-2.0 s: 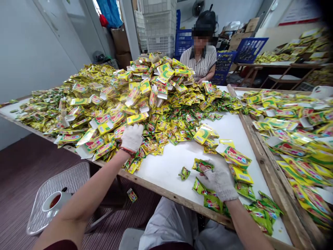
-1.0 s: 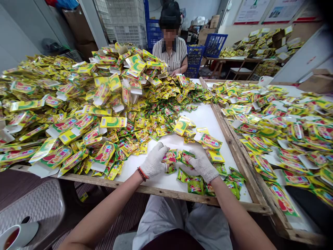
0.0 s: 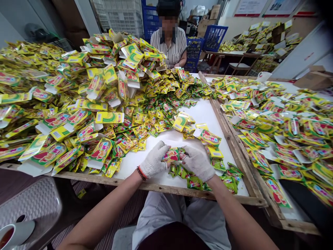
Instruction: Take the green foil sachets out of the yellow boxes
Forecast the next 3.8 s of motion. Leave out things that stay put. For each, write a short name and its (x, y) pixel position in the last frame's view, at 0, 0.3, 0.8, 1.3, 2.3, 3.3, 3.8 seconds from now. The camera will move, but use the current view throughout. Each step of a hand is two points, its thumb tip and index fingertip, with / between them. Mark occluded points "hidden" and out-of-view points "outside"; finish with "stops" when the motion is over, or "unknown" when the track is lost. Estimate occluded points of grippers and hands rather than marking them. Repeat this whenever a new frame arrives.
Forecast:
yellow printed box: (171, 156) (174, 158) (174, 152) (264, 106) hidden hidden hidden
left hand: (171, 162)/(173, 150) (173, 164)/(177, 150) (175, 159)/(172, 145) (176, 172)/(177, 162) (181, 147)/(180, 149) (178, 154)/(177, 153) (182, 150)/(179, 151)
right hand: (182, 154)/(181, 152) (184, 158)/(180, 159) (181, 154)/(180, 159) (240, 134)/(234, 133) (178, 151)/(179, 159) (183, 149)/(182, 152) (184, 149)/(184, 152)

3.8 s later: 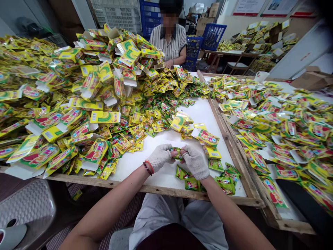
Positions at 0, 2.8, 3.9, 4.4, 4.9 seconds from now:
yellow printed box: hidden (150, 156) (173, 162) (175, 164) (230, 123)
left hand: (180, 151)/(176, 152) (152, 150)/(152, 146) (169, 167)/(176, 152) (177, 169)/(175, 148) (174, 147)/(172, 145)
right hand: (182, 150)/(181, 153) (182, 149)/(179, 152) (182, 157)/(179, 160) (177, 164)/(177, 169) (237, 136)/(225, 134)

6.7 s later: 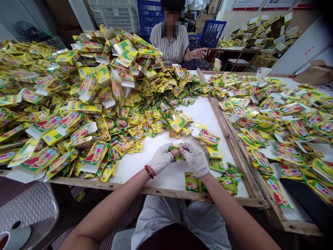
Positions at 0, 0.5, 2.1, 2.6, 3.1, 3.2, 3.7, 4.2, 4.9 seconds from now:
bunch of green and yellow foil sachets: (177, 151) (162, 144) (173, 158) (173, 159) (176, 156) (176, 155) (182, 155) (179, 155) hidden
yellow printed box: hidden hidden hidden hidden (131, 159) (134, 155) (169, 157) (171, 159) (174, 159)
left hand: (181, 151)/(179, 152) (165, 141)/(164, 141) (172, 160)/(169, 144) (95, 157)/(87, 149) (133, 161)/(132, 148) (135, 160)/(134, 150) (169, 163)/(171, 150) (169, 166)/(173, 153) (171, 165)/(175, 149)

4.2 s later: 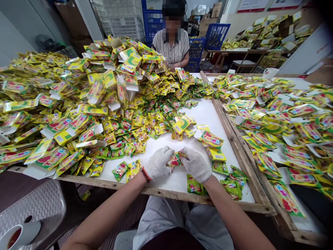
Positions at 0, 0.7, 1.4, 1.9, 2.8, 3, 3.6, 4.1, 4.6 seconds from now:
bunch of green and yellow foil sachets: hidden hidden hidden hidden (185, 173) (185, 160) (189, 150) (205, 143) (199, 145)
yellow printed box: (182, 124) (182, 124) (182, 124) (182, 124) (182, 124) (182, 124) (182, 124) (179, 141) (179, 150)
left hand: (171, 167)/(175, 155) (173, 167)/(177, 151) (166, 160)/(162, 145) (134, 157)/(133, 155) (156, 148)/(154, 147) (174, 155)/(169, 157) (183, 138)/(178, 140) (175, 153)/(175, 146) (176, 158)/(177, 146)
right hand: (182, 156)/(180, 152) (178, 163)/(173, 163) unknown

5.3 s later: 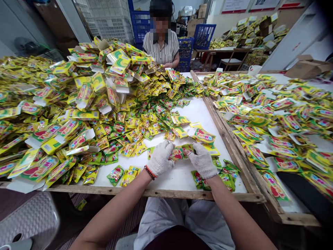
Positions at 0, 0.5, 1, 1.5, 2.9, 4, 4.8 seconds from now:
bunch of green and yellow foil sachets: hidden hidden hidden hidden (163, 149) (175, 152) (196, 142)
yellow printed box: (180, 120) (180, 120) (180, 120) (180, 120) (180, 120) (180, 120) (177, 130)
left hand: (174, 159)/(174, 148) (173, 161)/(175, 148) (175, 163)/(178, 150) (175, 165)/(180, 153) (163, 155)/(158, 152) (174, 149)/(168, 149) (177, 136)/(174, 134)
right hand: (185, 149)/(189, 152) (186, 151)/(191, 157) (188, 161)/(182, 158) (186, 160)/(183, 157) (173, 153)/(169, 150) (179, 150)/(178, 150) (197, 139)/(199, 139)

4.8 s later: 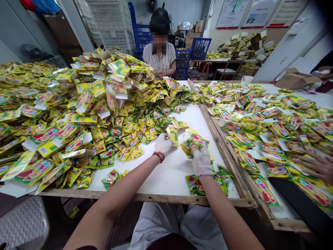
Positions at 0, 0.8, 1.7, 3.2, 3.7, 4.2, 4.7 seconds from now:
bunch of green and yellow foil sachets: (190, 147) (180, 156) (180, 155) hidden hidden hidden hidden
yellow printed box: (173, 135) (165, 157) (168, 158) (168, 155) (176, 157) (178, 169) hidden
left hand: (173, 141)/(170, 138) (166, 163)/(165, 151) (168, 165)/(167, 155) (169, 157)/(165, 152) (177, 158)/(171, 153) (181, 168)/(176, 163) (126, 156)/(126, 148)
right hand: (192, 144)/(193, 144) (181, 153)/(182, 152) (179, 153)/(178, 152) (177, 155)/(175, 153) (180, 159)/(180, 161) (184, 168)/(190, 178) (216, 160)/(212, 156)

